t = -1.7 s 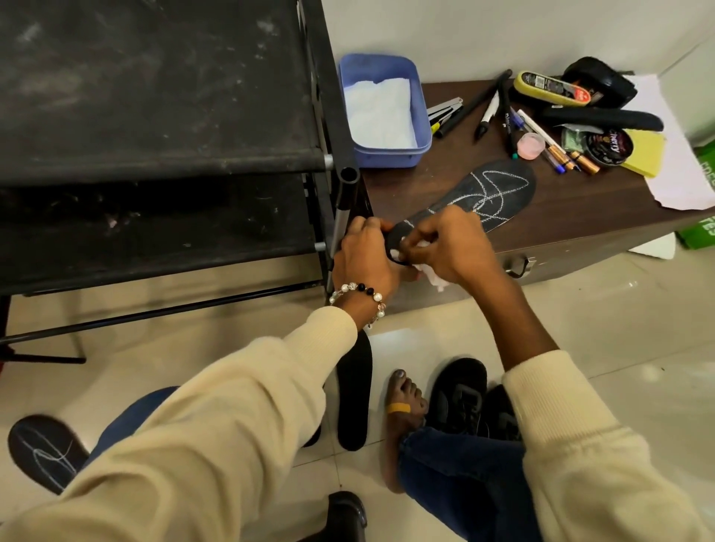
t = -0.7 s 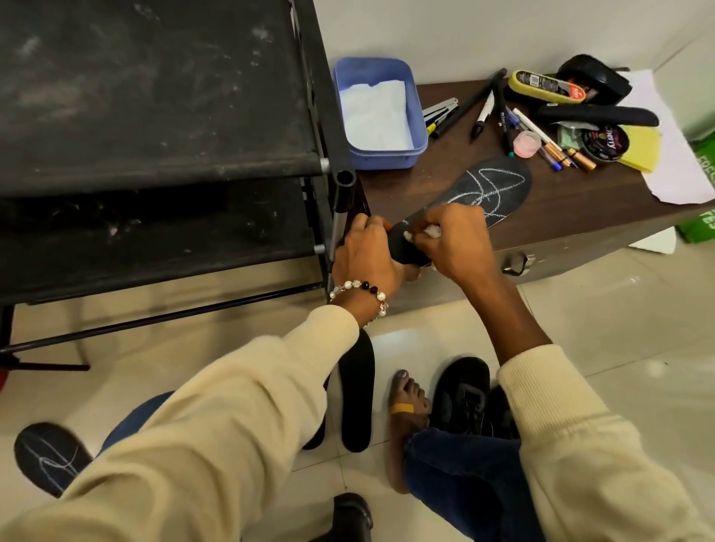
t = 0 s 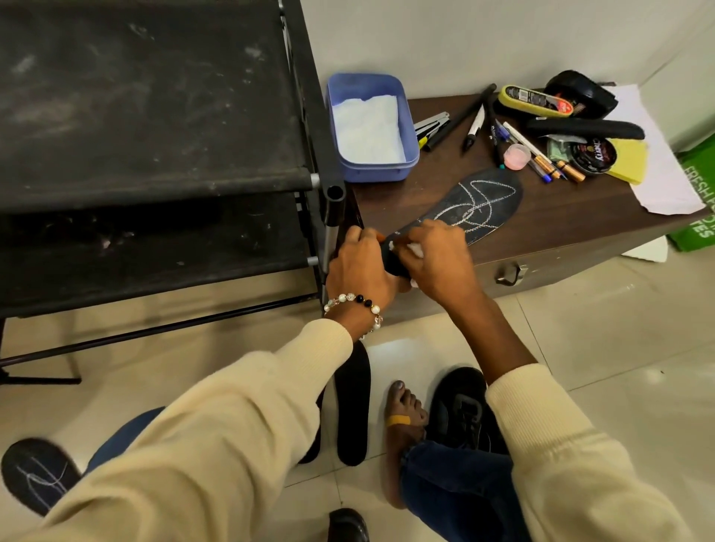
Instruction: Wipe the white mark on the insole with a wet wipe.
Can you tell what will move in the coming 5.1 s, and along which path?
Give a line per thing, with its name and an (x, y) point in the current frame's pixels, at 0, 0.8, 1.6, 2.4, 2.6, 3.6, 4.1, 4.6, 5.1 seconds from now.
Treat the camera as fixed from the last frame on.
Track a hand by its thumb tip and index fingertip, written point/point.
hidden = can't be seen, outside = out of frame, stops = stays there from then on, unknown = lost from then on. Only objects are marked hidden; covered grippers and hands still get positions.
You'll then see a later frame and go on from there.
white wet wipe: (413, 249) (394, 234) (405, 233) (449, 247) (425, 261) (443, 251) (429, 244) (416, 237) (403, 229)
right hand: (397, 242)/(402, 241) (400, 229)/(405, 234) (399, 223)/(405, 227) (442, 238)/(441, 234) (417, 257)/(408, 249) (447, 246)/(435, 241) (437, 234)/(429, 227) (425, 244)/(414, 234) (415, 244)/(402, 238)

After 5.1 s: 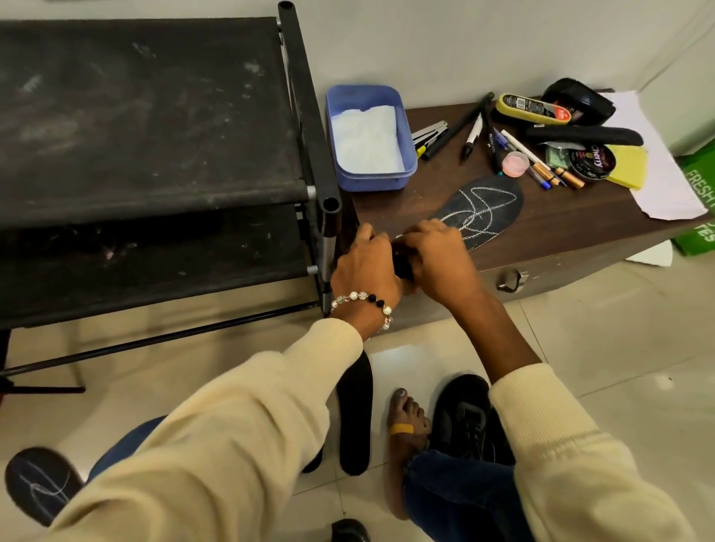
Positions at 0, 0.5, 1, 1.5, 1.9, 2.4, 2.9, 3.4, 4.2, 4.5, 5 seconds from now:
white wet wipe: (401, 238) (403, 233) (424, 243) (446, 254) (434, 253) (438, 246) (443, 250) (427, 239) (420, 236) (420, 246) (401, 240)
left hand: (407, 279)/(385, 254) (418, 285)/(388, 252) (415, 283)/(387, 253) (417, 282)/(386, 247) (417, 281)/(386, 248) (417, 282)/(386, 247) (416, 283)/(386, 249) (417, 284)/(386, 247) (418, 284)/(388, 246) (418, 284)/(389, 245) (419, 282)/(395, 242)
right hand: (414, 252)/(401, 247) (414, 236)/(402, 230) (421, 236)/(408, 230) (452, 251)/(440, 246) (444, 261)/(429, 256) (451, 249)/(438, 240) (450, 244)/(444, 211) (442, 248)/(443, 231) (425, 243)/(421, 217) (425, 247)/(420, 231) (412, 265)/(405, 248)

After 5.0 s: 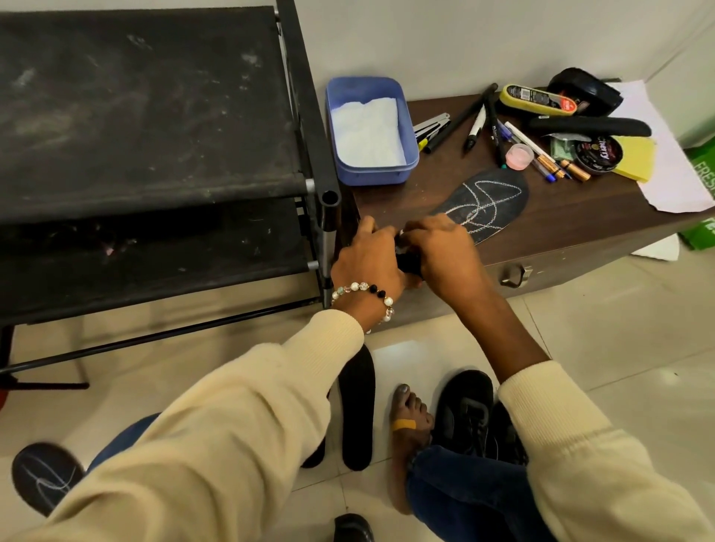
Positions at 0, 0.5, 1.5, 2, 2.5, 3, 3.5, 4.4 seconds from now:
white wet wipe: (402, 235) (410, 251) (416, 254) (440, 251) (451, 248) (459, 248) (455, 245) (422, 251)
right hand: (414, 260)/(406, 243) (431, 269)/(415, 256) (434, 263)/(416, 258) (457, 253)/(438, 248) (470, 248)/(452, 241) (475, 251)/(458, 243) (474, 246)/(454, 239) (435, 251)/(419, 233)

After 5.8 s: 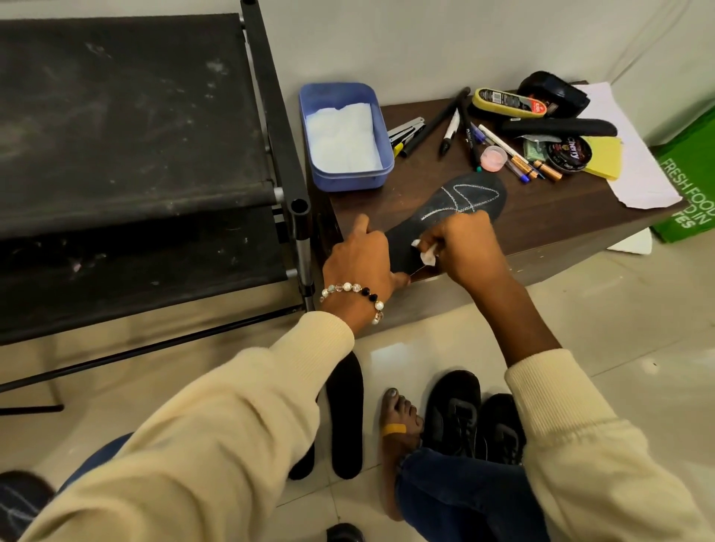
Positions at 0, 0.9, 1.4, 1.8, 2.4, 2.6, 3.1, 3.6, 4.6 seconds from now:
white wet wipe: (427, 253) (419, 261) (435, 244) (438, 246) (430, 254) (445, 247) (418, 246) (419, 241) (408, 226)
black insole with white scribbles: (441, 210) (443, 215) (445, 208) (441, 219) (440, 221) (441, 221) (442, 214) (442, 211) (450, 198)
right hand: (435, 248)/(418, 242) (429, 257)/(413, 250) (432, 252)/(430, 219) (447, 248)/(432, 233) (447, 253)/(428, 243) (455, 248)/(443, 233) (430, 243)/(418, 227) (431, 240)/(418, 226) (415, 222)/(414, 220)

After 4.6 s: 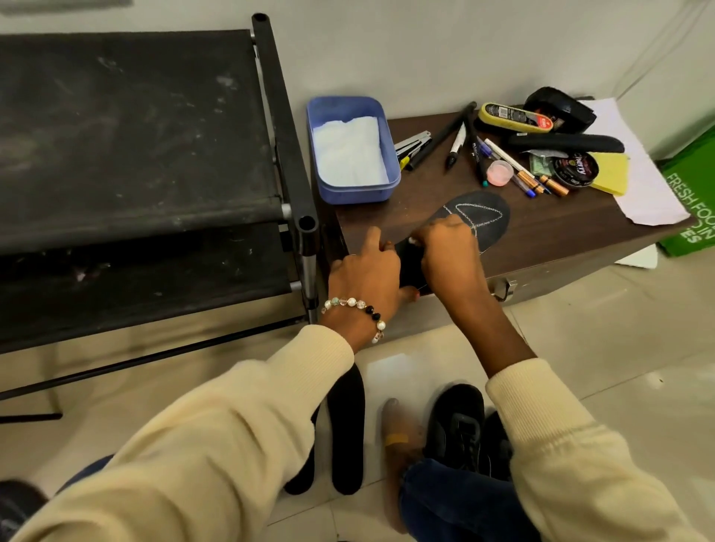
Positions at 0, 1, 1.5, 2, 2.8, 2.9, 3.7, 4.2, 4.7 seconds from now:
white wet wipe: (413, 240) (409, 233) (422, 247) (457, 254) (454, 260) (474, 250) (443, 252) (435, 240) (426, 245)
black insole with white scribbles: (456, 213) (461, 222) (448, 228) (448, 237) (450, 237) (450, 238) (449, 230) (426, 244) (428, 233)
left hand: (415, 289)/(387, 256) (412, 286)/(387, 255) (415, 288)/(386, 256) (419, 286)/(394, 238) (419, 285)/(391, 248) stops
right hand: (420, 236)/(419, 234) (413, 248)/(404, 239) (434, 253)/(420, 244) (468, 260)/(456, 249) (468, 265)/(452, 252) (491, 261)/(474, 244) (455, 253)/(440, 231) (444, 239)/(433, 227) (438, 247)/(424, 235)

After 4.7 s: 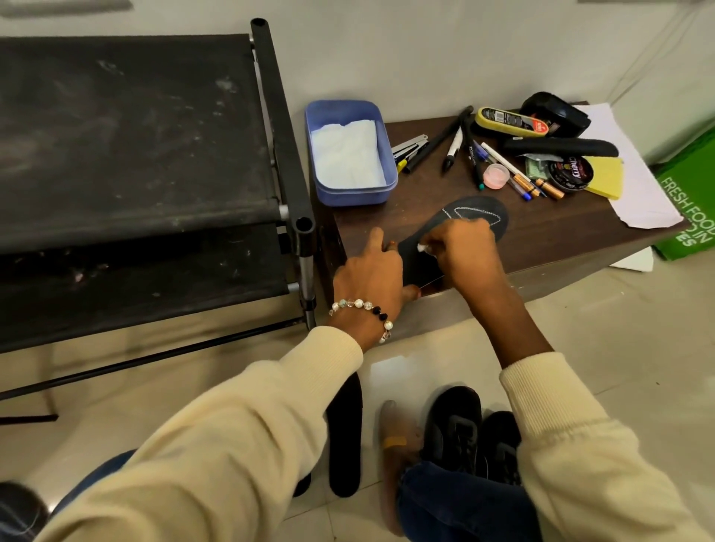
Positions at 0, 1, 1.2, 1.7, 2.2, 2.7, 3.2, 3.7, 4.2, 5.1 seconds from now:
white wet wipe: (423, 247) (420, 260) (487, 246) (435, 253) (450, 243) (437, 242) (425, 224) (430, 218) (434, 236) (448, 253)
black insole with white scribbles: (425, 235) (443, 228) (445, 241) (446, 234) (442, 238) (430, 239) (426, 244) (429, 243) (427, 244) (441, 237)
left hand: (414, 286)/(390, 251) (414, 286)/(389, 257) (412, 291)/(387, 266) (421, 283)/(401, 250) stops
right hand: (434, 249)/(421, 238) (437, 260)/(418, 257) (493, 244)/(486, 231) (449, 261)/(436, 244) (459, 246)/(450, 228) (449, 242)/(446, 232) (440, 229)/(427, 216) (442, 215)/(438, 206) (447, 231)/(441, 219) (461, 254)/(454, 240)

